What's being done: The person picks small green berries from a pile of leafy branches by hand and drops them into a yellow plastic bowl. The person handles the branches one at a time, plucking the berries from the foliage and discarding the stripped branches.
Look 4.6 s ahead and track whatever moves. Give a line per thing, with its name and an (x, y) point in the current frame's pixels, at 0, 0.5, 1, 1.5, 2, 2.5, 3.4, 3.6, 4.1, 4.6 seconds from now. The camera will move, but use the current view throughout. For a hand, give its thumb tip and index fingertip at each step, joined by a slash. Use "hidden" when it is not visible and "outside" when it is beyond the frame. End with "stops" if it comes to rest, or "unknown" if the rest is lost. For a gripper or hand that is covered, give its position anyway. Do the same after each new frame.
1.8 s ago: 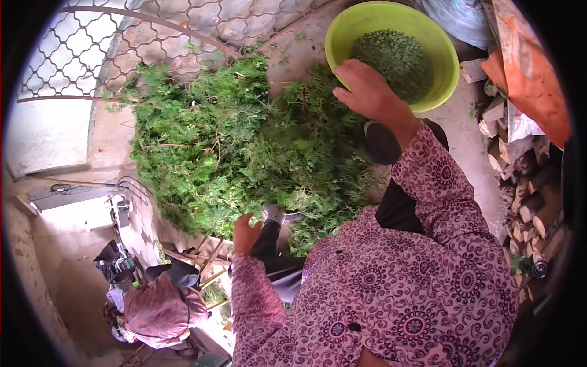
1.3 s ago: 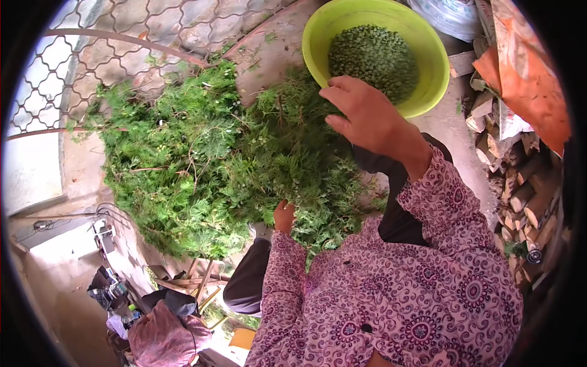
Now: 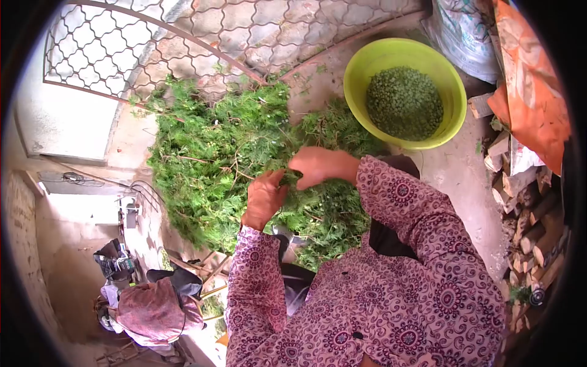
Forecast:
leafy green branch with berries: (280, 179) (267, 163) (253, 173) (232, 169) (239, 168) (241, 169) (237, 168) (236, 167) (231, 175) (235, 171)
left hand: (285, 187)/(284, 171) (245, 167)/(242, 159) (244, 173)/(256, 171) (236, 171)/(243, 169) (238, 164)/(243, 161) (244, 166)/(247, 164) (241, 166)/(239, 167) (240, 166)/(238, 167) (229, 171)/(229, 170) (235, 167)/(235, 168)
right hand: (302, 187)/(298, 171) (290, 170)/(290, 158) (276, 176)/(276, 162) (246, 162)/(245, 142) (250, 173)/(243, 165) (249, 170)/(249, 164) (248, 184)/(253, 174) (245, 179)/(251, 177) (241, 184)/(244, 189) (249, 184)/(248, 173)

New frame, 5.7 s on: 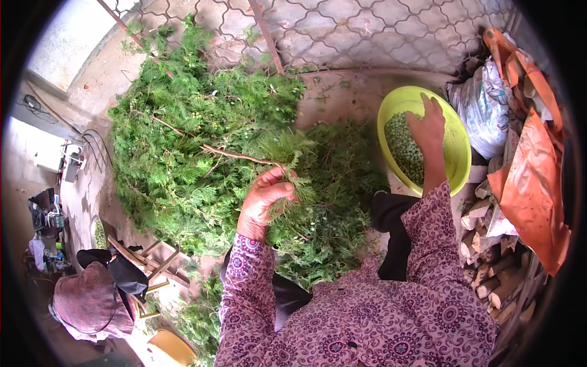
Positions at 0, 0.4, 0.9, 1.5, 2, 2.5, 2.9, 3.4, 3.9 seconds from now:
leafy green branch with berries: (284, 167) (310, 182) (309, 183) (312, 182) (295, 174) (295, 177) (291, 178) (280, 164) (280, 166)
left hand: (290, 186)/(292, 172) (313, 204)/(319, 196) (319, 194)/(315, 174) (316, 186)/(316, 177) (301, 176)/(302, 171) (299, 181)/(289, 173) (285, 178)/(277, 173) (274, 164)/(277, 163) (277, 165)/(276, 163)
right hand: (408, 112)/(418, 96) (327, 178)/(315, 152) (308, 182)/(311, 176) (308, 168)/(313, 159) (310, 181)/(315, 167) (313, 181)/(310, 177) (331, 142)/(326, 141) (296, 178)/(297, 175) (292, 175)/(295, 166)

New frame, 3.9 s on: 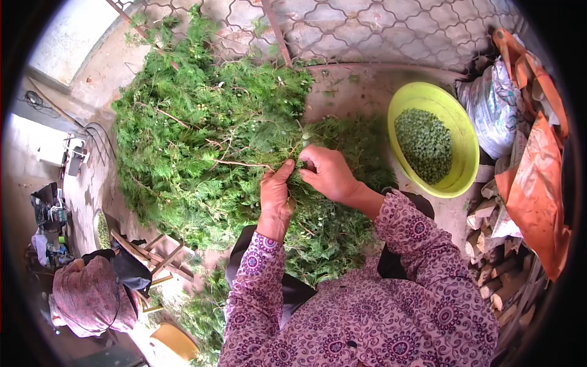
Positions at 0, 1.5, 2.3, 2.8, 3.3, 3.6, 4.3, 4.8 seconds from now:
leafy green branch with berries: (292, 161) (292, 164) (301, 169) (308, 176) (294, 169) (298, 169) (289, 164) (296, 161)
left hand: (289, 160)/(287, 158) (293, 166)/(290, 162) (295, 167)/(291, 166) (301, 174)/(295, 169) (286, 167)/(266, 168) (293, 170)/(272, 168) (270, 159)/(270, 158) (283, 158)/(284, 160)
right hand: (304, 170)/(307, 161) (309, 159)/(318, 155) (328, 165)/(330, 154) (334, 179)/(335, 177) (341, 170)/(336, 167) (328, 171)/(324, 168) (351, 173)/(345, 175) (321, 180)/(326, 166)

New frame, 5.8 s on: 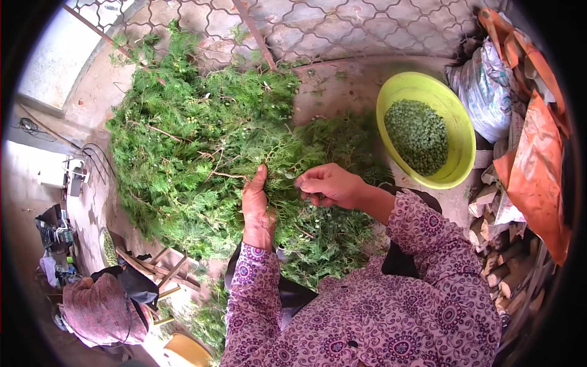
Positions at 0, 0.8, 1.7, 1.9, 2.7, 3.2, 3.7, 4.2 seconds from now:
leafy green branch with berries: (279, 170) (289, 164) (292, 166) (294, 166) (305, 178) (306, 205) (310, 242) (338, 215)
left hand: (262, 166)/(268, 166) (278, 168)/(279, 167) (290, 172)/(288, 166) (293, 174)/(290, 165) (301, 199)/(300, 191) (286, 222)/(301, 210) (277, 263)/(284, 231) (300, 225)/(320, 229)
right hand: (302, 185)/(303, 190) (296, 166)/(298, 175) (304, 164)/(304, 165) (307, 166)/(304, 165) (313, 186)/(309, 180) (370, 222)/(370, 227) (450, 114)/(453, 111) (388, 250)/(385, 233)

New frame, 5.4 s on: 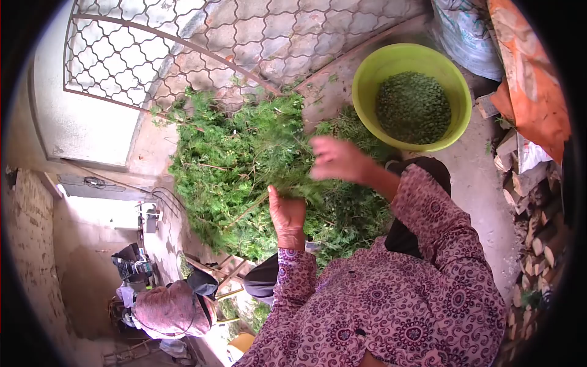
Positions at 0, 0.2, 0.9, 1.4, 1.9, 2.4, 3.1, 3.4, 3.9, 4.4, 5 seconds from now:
leafy green branch with berries: (286, 182) (299, 176) (303, 195) (191, 332) hidden hidden hidden hidden hidden hidden hidden
left hand: (270, 186)/(282, 172) (287, 188)/(295, 176) (294, 204)/(292, 203) (196, 322)/(204, 317) (224, 286)/(232, 286) (219, 255)/(229, 252) (224, 204)/(234, 202) (231, 195)/(239, 194) (225, 194)/(233, 193) (219, 200)/(226, 198) (215, 201)/(221, 198)
right hand: (316, 172)/(313, 151) (317, 182)/(315, 166) (314, 170)/(318, 173) (324, 137)/(323, 142) (345, 129)/(342, 131) (357, 131)/(354, 133) (352, 169)/(357, 171) (333, 199)/(332, 186) (329, 203)/(331, 201) (339, 207)/(341, 198) (307, 195)/(311, 194)

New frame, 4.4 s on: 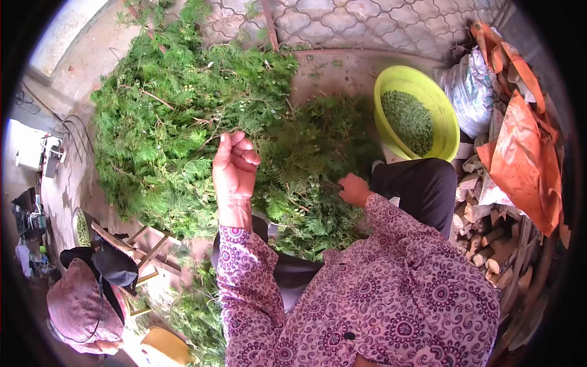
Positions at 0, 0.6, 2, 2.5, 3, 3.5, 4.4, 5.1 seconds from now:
leafy green branch with berries: hidden hidden hidden (292, 146) (296, 154) (326, 145) (310, 108) (324, 125)
left hand: (222, 136)/(238, 136) (212, 135)/(230, 132) (280, 176)/(269, 167) (262, 162)/(250, 150) (266, 164)/(254, 152) (303, 170)/(292, 155) (283, 107)/(285, 99) (293, 108)/(293, 102)
right hand: (341, 191)/(341, 183) (300, 168)/(305, 169) (231, 139)/(227, 119) (283, 164)/(282, 159) (302, 165)/(303, 164) (349, 143)/(348, 144) (361, 136)/(356, 129) (355, 108)/(345, 95)

